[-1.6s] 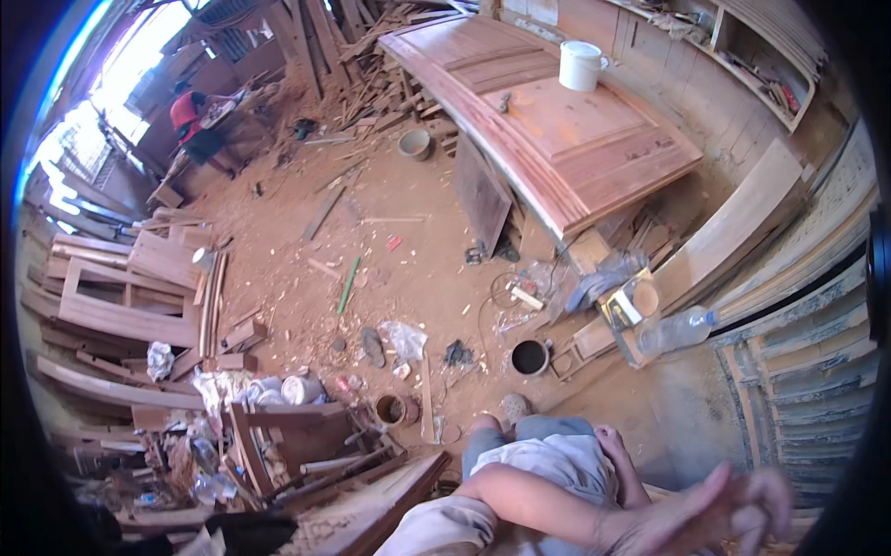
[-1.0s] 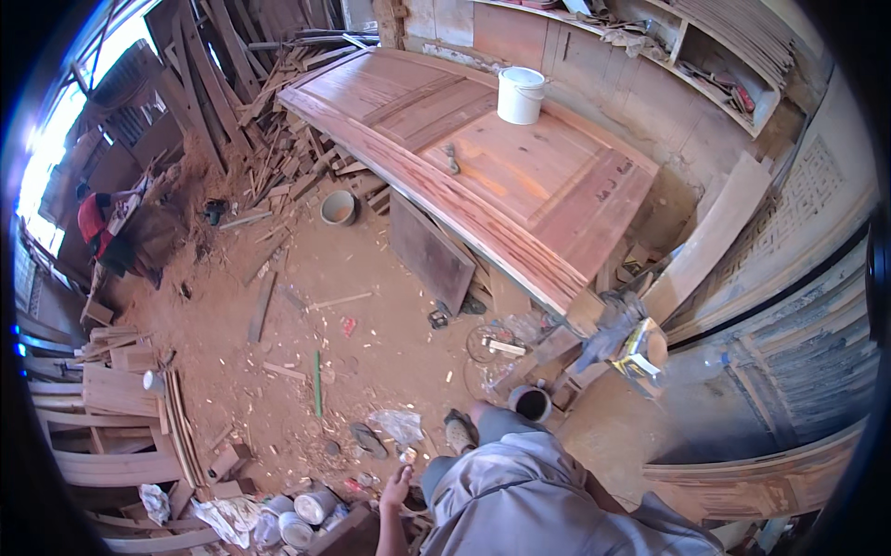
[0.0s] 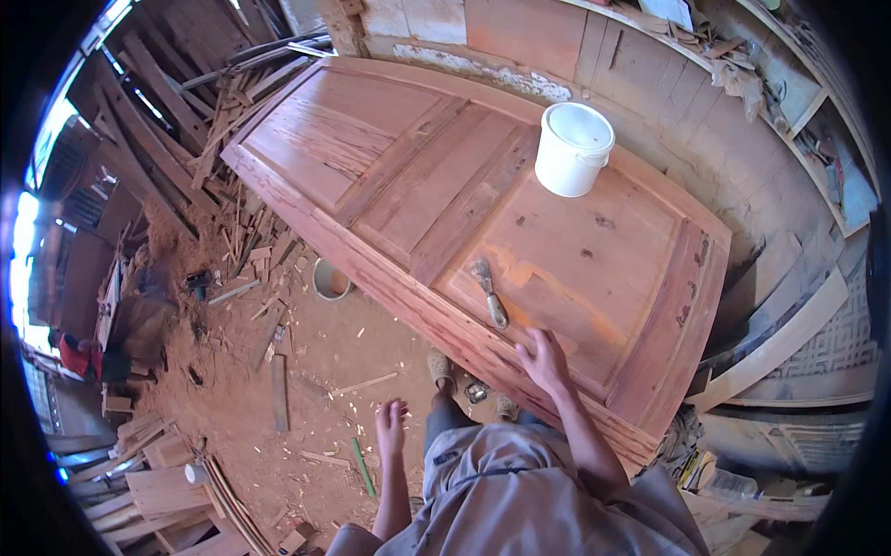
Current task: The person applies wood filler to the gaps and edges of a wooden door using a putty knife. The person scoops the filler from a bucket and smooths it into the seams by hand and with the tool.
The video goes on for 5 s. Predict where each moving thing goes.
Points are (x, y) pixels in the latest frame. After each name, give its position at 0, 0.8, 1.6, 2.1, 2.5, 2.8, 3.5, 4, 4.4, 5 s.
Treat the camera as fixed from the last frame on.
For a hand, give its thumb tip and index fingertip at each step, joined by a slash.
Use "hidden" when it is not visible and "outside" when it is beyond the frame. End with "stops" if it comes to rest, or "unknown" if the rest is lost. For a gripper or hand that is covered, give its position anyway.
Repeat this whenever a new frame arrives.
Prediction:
metal putty knife: (490, 292) (502, 283) (608, 114) (583, 111) (562, 124) (471, 224) (532, 108) (487, 193) (488, 122) (438, 171)
left hand: (393, 404)/(399, 401) (393, 247)/(395, 243) (410, 283)/(406, 269) (393, 286)/(383, 278) (391, 288)/(381, 281) (393, 291)/(385, 285) (393, 290)/(387, 286) (393, 290)/(387, 286) (395, 292)/(388, 287) (391, 260)/(388, 258)
right hand: (520, 348)/(530, 331) (484, 311)/(510, 286) (612, 126)/(619, 121) (595, 123)/(599, 110) (557, 143)/(590, 137) (470, 247)/(494, 232) (531, 110)/(540, 106) (485, 214)/(502, 201) (493, 139)/(516, 128) (458, 197)/(448, 185)

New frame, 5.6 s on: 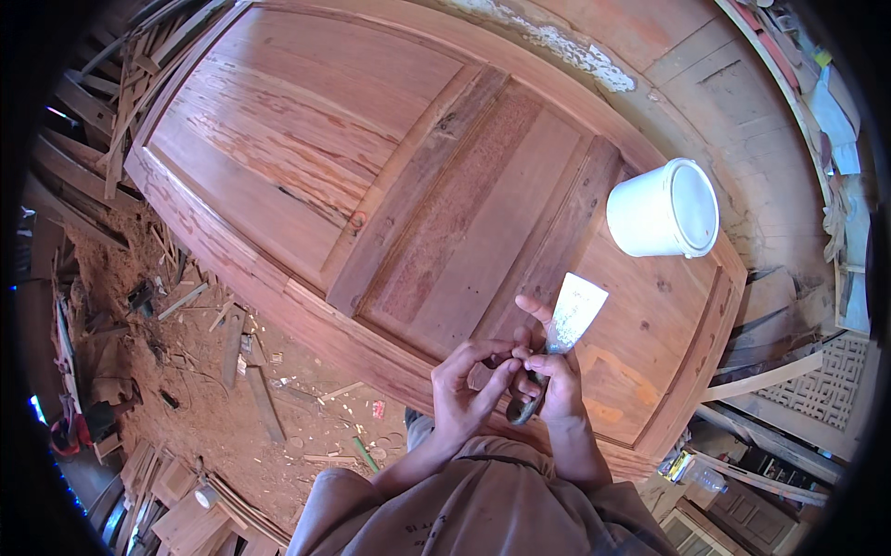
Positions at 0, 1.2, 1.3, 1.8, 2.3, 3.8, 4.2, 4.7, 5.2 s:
metal putty knife: (557, 342) (536, 332) (525, 326) (443, 177) (524, 102) (517, 79) (493, 100) (531, 217) (631, 321)
left hand: (512, 366)/(506, 349) (487, 343)/(489, 332) (470, 327)/(472, 317) (338, 311)/(320, 298) (361, 314)/(321, 289) (356, 318)/(322, 296) (355, 318)/(322, 295) (346, 310)/(324, 285) (337, 302)/(315, 287)
right hand: (530, 359)/(523, 299) (514, 342)/(500, 298) (506, 324)/(486, 291) (434, 194)/(453, 159) (516, 85)/(522, 84) (519, 65)/(526, 64) (494, 84)/(499, 77) (532, 220)/(551, 198) (629, 309)/(647, 300)

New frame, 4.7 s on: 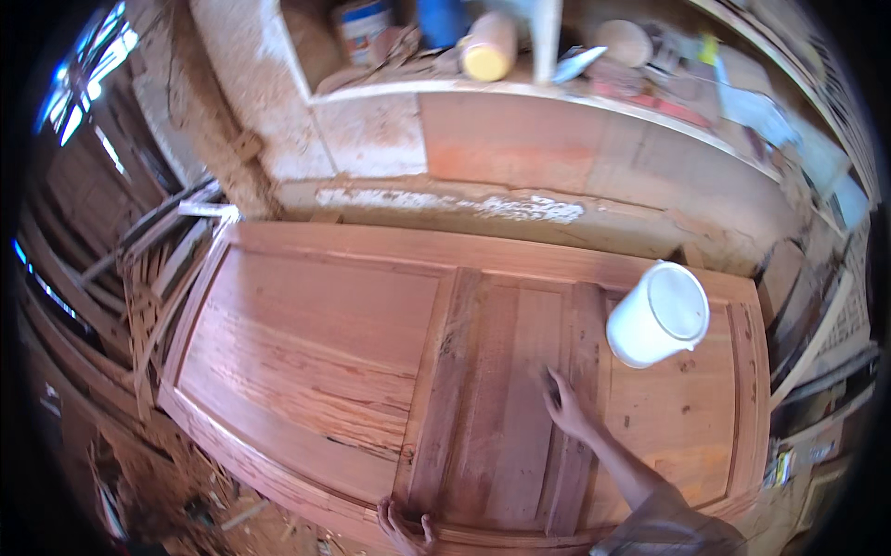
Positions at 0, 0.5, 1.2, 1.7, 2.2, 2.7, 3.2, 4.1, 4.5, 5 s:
metal putty knife: (548, 385) (670, 416) (671, 459) (671, 459) (671, 459) (671, 459) (671, 459) (671, 459) (661, 455) (737, 459)
white plastic filler bucket: (653, 318) (653, 318) (647, 337) (658, 383) (664, 388) (672, 393) (677, 387) (677, 387) (657, 380) (680, 414)
round white bucket lid: (677, 302) (677, 302) (666, 310) (676, 369) (685, 380) (683, 370) (742, 425) (733, 457) stops
left hand: (422, 515)/(395, 502) (413, 514)/(389, 507) outside (638, 505)/(617, 498) (660, 426)/(641, 411) (673, 429)/(645, 412) (634, 507)/(616, 493) (644, 425)/(622, 419) (628, 365)/(614, 361) (681, 447)/(667, 446)
right hand: (550, 390)/(558, 363) (663, 409)/(674, 393) (663, 345)/(661, 334) (693, 342)/(693, 336) (670, 328)/(677, 318) (688, 311)/(691, 309) (750, 380)/(748, 390) (686, 467)/(692, 460) (654, 470)/(661, 456) (725, 475)/(727, 467)

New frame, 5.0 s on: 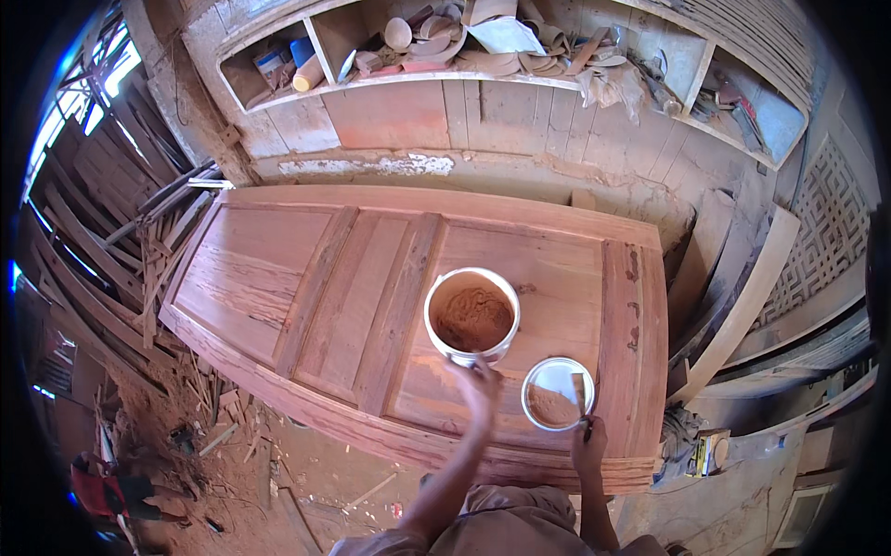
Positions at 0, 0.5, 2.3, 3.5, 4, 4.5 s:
metal putty knife: (582, 403) (593, 408) (473, 354) (469, 346) (478, 343) (499, 354)
white plastic filler bucket: (472, 317) (483, 330) (487, 371) (482, 366) stops
left hand: (476, 353)/(462, 349) (447, 298)/(433, 293) (469, 407)/(442, 381) (469, 402)/(441, 375) stops
right hand: (580, 425)/(584, 417) (588, 424)/(589, 413) (483, 371)/(487, 357) (485, 363)/(491, 357) (489, 357)/(492, 349) (526, 364)/(528, 369)

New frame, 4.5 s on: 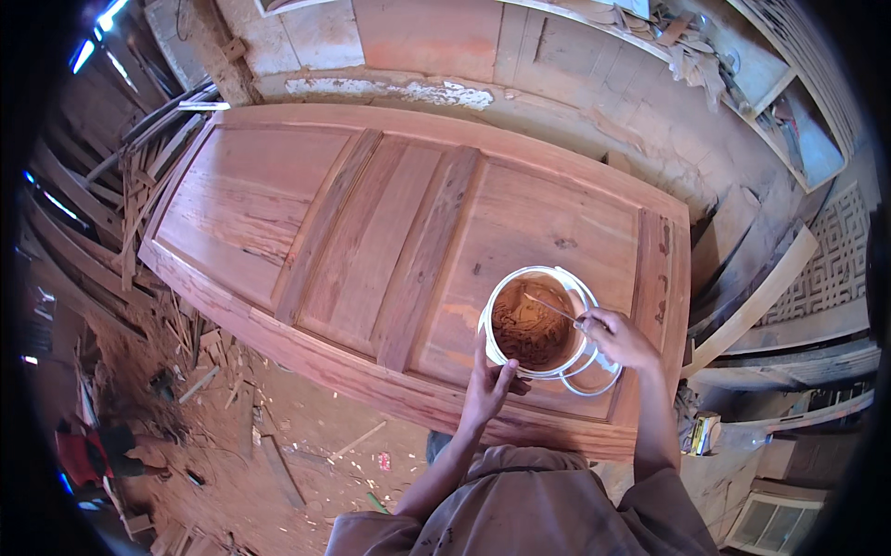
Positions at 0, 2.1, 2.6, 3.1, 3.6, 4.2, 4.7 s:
metal putty knife: (564, 314) (560, 338) (577, 363) (593, 458) (625, 466) (606, 442) (606, 441)
left hand: (514, 360)/(482, 330) (434, 432)/(420, 418) (432, 468)/(423, 457) (414, 488)/(412, 485) (426, 502)/(424, 501) (408, 359)/(385, 356) (415, 360)/(391, 362)
right hand: (583, 326)/(579, 331) (563, 358)/(563, 339) (583, 353)/(573, 354) (609, 442)/(584, 454) (627, 457)/(629, 444) (597, 450)/(608, 433) (597, 448)/(608, 430)

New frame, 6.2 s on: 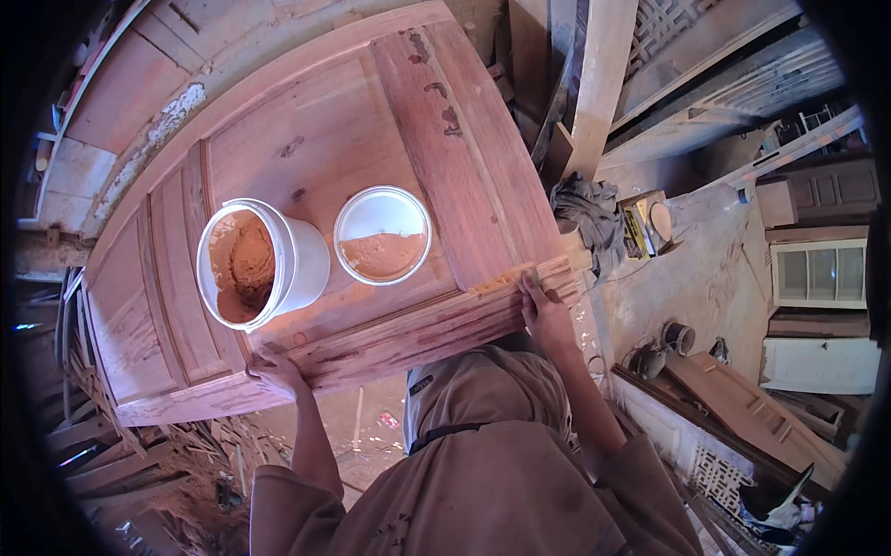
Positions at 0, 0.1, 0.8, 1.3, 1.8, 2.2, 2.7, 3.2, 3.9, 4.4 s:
metal putty knife: (533, 285) (536, 290) (496, 289) (564, 265) (529, 278) (535, 280) (534, 281) (542, 275) (501, 314) (443, 344)
right hand: (530, 296)/(529, 274) (538, 299)/(535, 277) (511, 304)/(495, 293) (569, 278)/(557, 263) (528, 293)/(527, 269) (549, 303)/(542, 282) (540, 298)/(536, 281) (542, 279)/(540, 269) (505, 336)/(506, 308) (441, 363)/(443, 331)

